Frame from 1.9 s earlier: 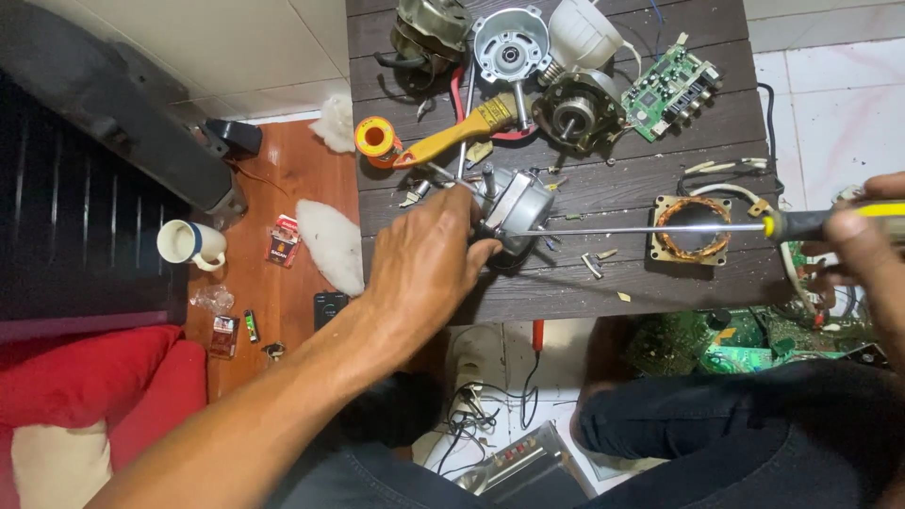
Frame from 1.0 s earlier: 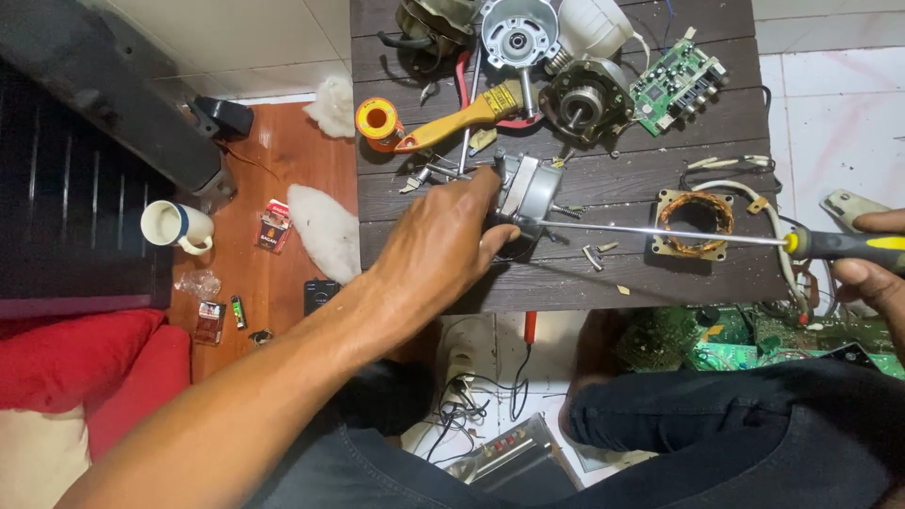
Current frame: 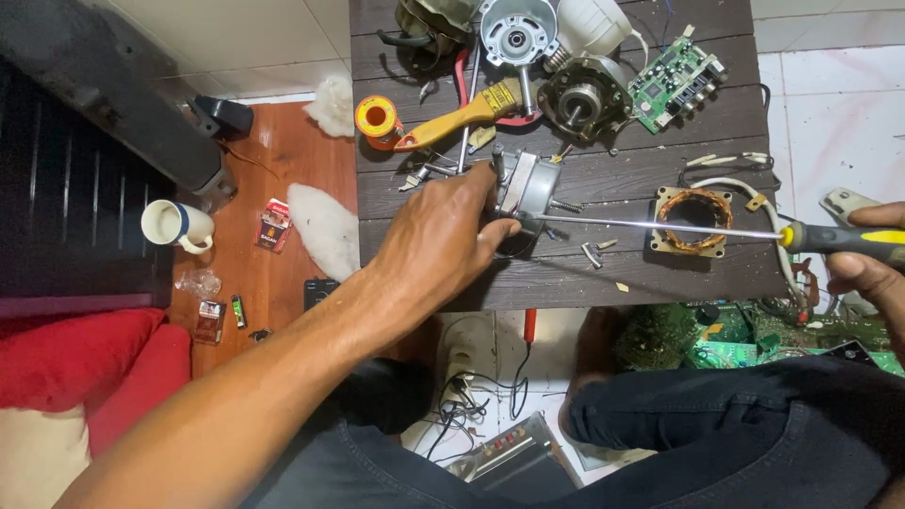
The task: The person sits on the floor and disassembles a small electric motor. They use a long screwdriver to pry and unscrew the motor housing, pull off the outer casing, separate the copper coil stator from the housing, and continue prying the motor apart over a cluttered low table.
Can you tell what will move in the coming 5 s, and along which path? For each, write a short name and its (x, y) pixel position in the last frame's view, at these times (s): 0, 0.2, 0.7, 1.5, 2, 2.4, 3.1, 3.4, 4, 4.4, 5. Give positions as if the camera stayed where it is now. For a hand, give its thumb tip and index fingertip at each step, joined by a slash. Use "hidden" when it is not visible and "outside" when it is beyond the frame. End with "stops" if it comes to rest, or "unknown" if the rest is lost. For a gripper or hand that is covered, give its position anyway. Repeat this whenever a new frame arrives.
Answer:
silver electric motor: (525, 191) (526, 191) (526, 192) (524, 193) (529, 193) (531, 200) (539, 137) outside outside outside outside
long screwdriver with black and yellow handle: (786, 236) (787, 236) (781, 237) (769, 249) hidden hidden outside outside outside outside (629, 44)
left hand: (511, 226)/(489, 202) (510, 227)/(488, 202) (511, 228)/(488, 206) (506, 229)/(489, 210) (511, 226)/(488, 214) (541, 206)/(488, 153) (553, 152)/(514, 107) outside outside outside (690, 44)/(686, 51)
right hand: (840, 253)/(862, 210) (841, 254)/(863, 211) (846, 255)/(862, 214) (841, 261)/(848, 234) unknown

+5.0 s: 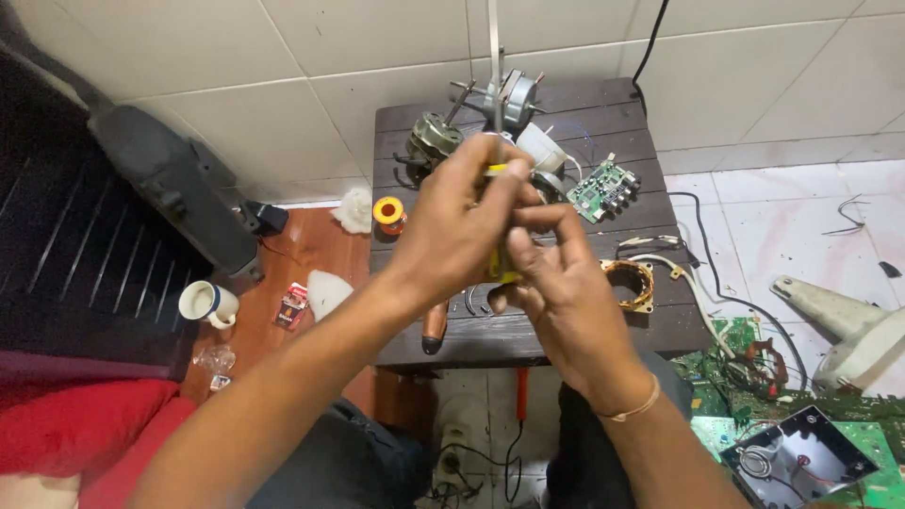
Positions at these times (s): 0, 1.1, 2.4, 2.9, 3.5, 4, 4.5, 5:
long screwdriver with black and yellow handle: (499, 168) (322, 231) (373, 221) (386, 259) (404, 277) (337, 282) stops
copper coil stator with wires: (626, 286) (626, 286) (626, 286) (626, 286) (619, 274) (553, 239) (474, 245) (445, 262)
dark motor end housing with rotor: (546, 189) (517, 185) (478, 194) (458, 201) stops
small green circuit board with jacks: (602, 189) (602, 189) (602, 189) (552, 178) (511, 172) stops
left hand: (518, 169)/(527, 171) (403, 238)/(401, 255) (396, 245)/(404, 239) (403, 277)/(391, 271) (414, 291)/(394, 293) (479, 256)/(483, 247) (485, 237)/(495, 233) (443, 240)/(473, 241)
right hand: (520, 238)/(512, 224) (517, 197)/(548, 168) (532, 201)/(547, 197) (591, 149)/(592, 152) (625, 270)/(621, 256) (565, 233)/(548, 213) (503, 233)/(494, 208) (517, 219)/(506, 213)

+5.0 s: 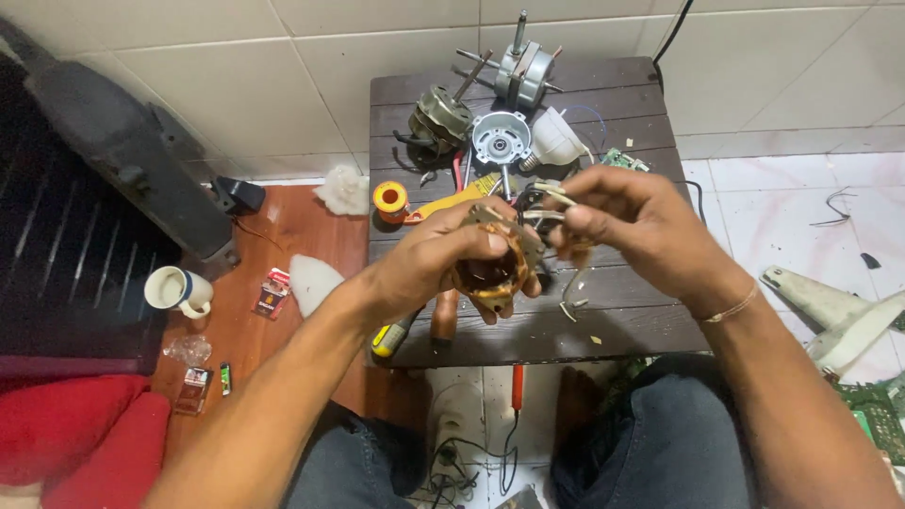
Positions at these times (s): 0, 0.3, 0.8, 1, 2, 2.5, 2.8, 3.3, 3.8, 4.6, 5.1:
copper coil stator with wires: (493, 266) (484, 276) (457, 234) (458, 221) (463, 263) (428, 199) (468, 209) (459, 194) (475, 223) (492, 237) (495, 238)
dark motor end housing with rotor: (539, 206) (539, 206) (539, 206) (539, 206) (539, 206) (539, 206) (546, 204) (536, 194) (571, 161) (518, 185) (515, 194)
left hand: (494, 241)/(522, 242) (485, 271)/(516, 258) (455, 219)/(496, 209) (451, 203)/(485, 194) (433, 264)/(499, 239) (407, 185)/(465, 141) (462, 186)/(487, 153) (486, 201)/(472, 165) (501, 250)/(506, 185) (494, 265)/(478, 241) (470, 241)/(470, 201)
right hand: (570, 219)/(553, 211) (572, 223)/(572, 215) (556, 236)/(549, 260) (532, 249)/(526, 252) (567, 208)/(562, 221) (594, 166)/(595, 150) (565, 200)/(581, 165) (550, 182)/(564, 168) (587, 148)/(590, 142) (524, 192)/(535, 169) (541, 169)/(522, 164)

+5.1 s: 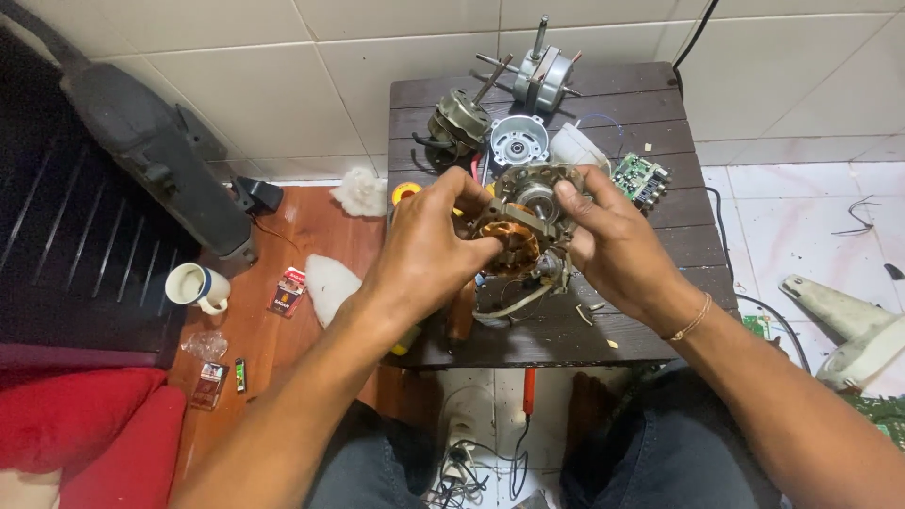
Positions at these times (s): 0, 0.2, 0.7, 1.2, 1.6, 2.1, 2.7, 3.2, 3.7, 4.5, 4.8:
copper coil stator with wires: (511, 243) (509, 241) (518, 230) (534, 229) (525, 241) (524, 236) (527, 242) (531, 247) (537, 232) (543, 238) (540, 239)
dark motor end housing with rotor: (537, 198) (539, 197) (529, 192) (531, 198) (529, 216) (524, 217) (526, 231) (529, 238) (531, 229) stops
left hand: (485, 246)/(486, 207) (483, 244)/(485, 204) (500, 232)/(488, 206) (513, 234)/(508, 203) (511, 238)/(521, 211) (509, 229)/(516, 201) (506, 219)/(519, 221) (510, 216)/(526, 213) (500, 197)/(490, 171) (525, 253)/(522, 190) (515, 250)/(518, 187)
right hand: (557, 176)/(537, 171) (578, 155)/(534, 147) (570, 175)/(533, 161) (560, 175)/(536, 179) (545, 183)/(534, 180) (555, 182)/(537, 186) (546, 191)/(526, 204) (537, 202)/(516, 207) (561, 183)/(531, 201) (571, 190)/(543, 204) (564, 197)/(542, 200)

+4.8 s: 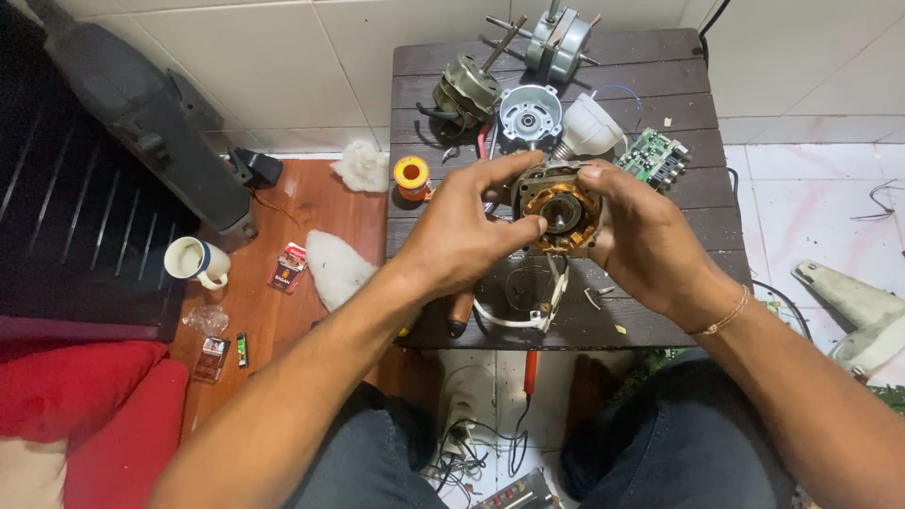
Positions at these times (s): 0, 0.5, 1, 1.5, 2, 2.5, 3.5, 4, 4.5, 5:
copper coil stator with wires: (559, 213) (565, 207) (566, 206) (564, 207) (569, 202) (577, 195) (551, 197) (550, 185) (543, 189) (566, 162)
dark motor end housing with rotor: (560, 201) (567, 201) (565, 200) (565, 193) (577, 166) (580, 166) (564, 173) (608, 173) (615, 196) (607, 185)
left hand: (532, 225)/(538, 156) (540, 219)/(512, 178) (544, 223)/(522, 217) (542, 228)/(517, 219) (546, 229)/(522, 212) (559, 224)/(529, 210) (526, 213)/(513, 194) (526, 200)/(527, 168) (518, 206)/(525, 195) (541, 185)/(550, 146)
right hand: (589, 168)/(562, 171) (603, 169)/(575, 175) (588, 151)/(568, 157) (600, 153)/(563, 153) (631, 127)/(574, 123) (605, 138)/(574, 109) (589, 140)/(565, 128) (644, 129)/(628, 137) (625, 176)/(615, 164) (611, 176)/(581, 200)

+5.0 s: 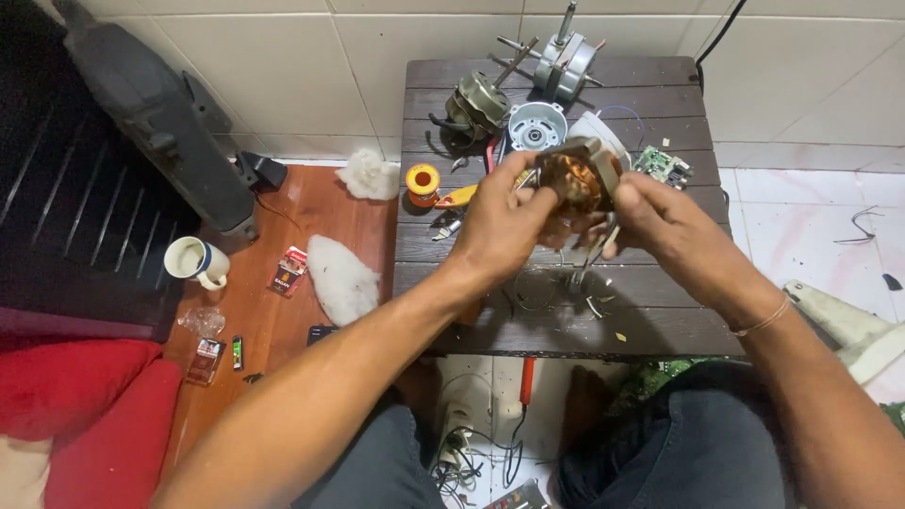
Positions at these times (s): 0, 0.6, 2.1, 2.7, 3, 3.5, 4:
long screwdriver with black and yellow handle: (433, 328) (433, 328) (433, 328) (433, 328) (443, 266) (445, 261) (451, 265)
copper coil stator with wires: (577, 178) (578, 207) (682, 221) stops
left hand: (552, 198)/(561, 164) (560, 221)/(558, 179) (536, 223)/(518, 209) (448, 195)/(448, 193) (442, 269)/(419, 270) (454, 292)/(430, 269) (439, 298)/(439, 262)
right hand: (619, 193)/(588, 215) (637, 195)/(614, 197) (696, 223)/(695, 190) (641, 184)/(658, 168) (575, 150)/(587, 141) (482, 45)/(552, 47) (482, 77)/(521, 74)

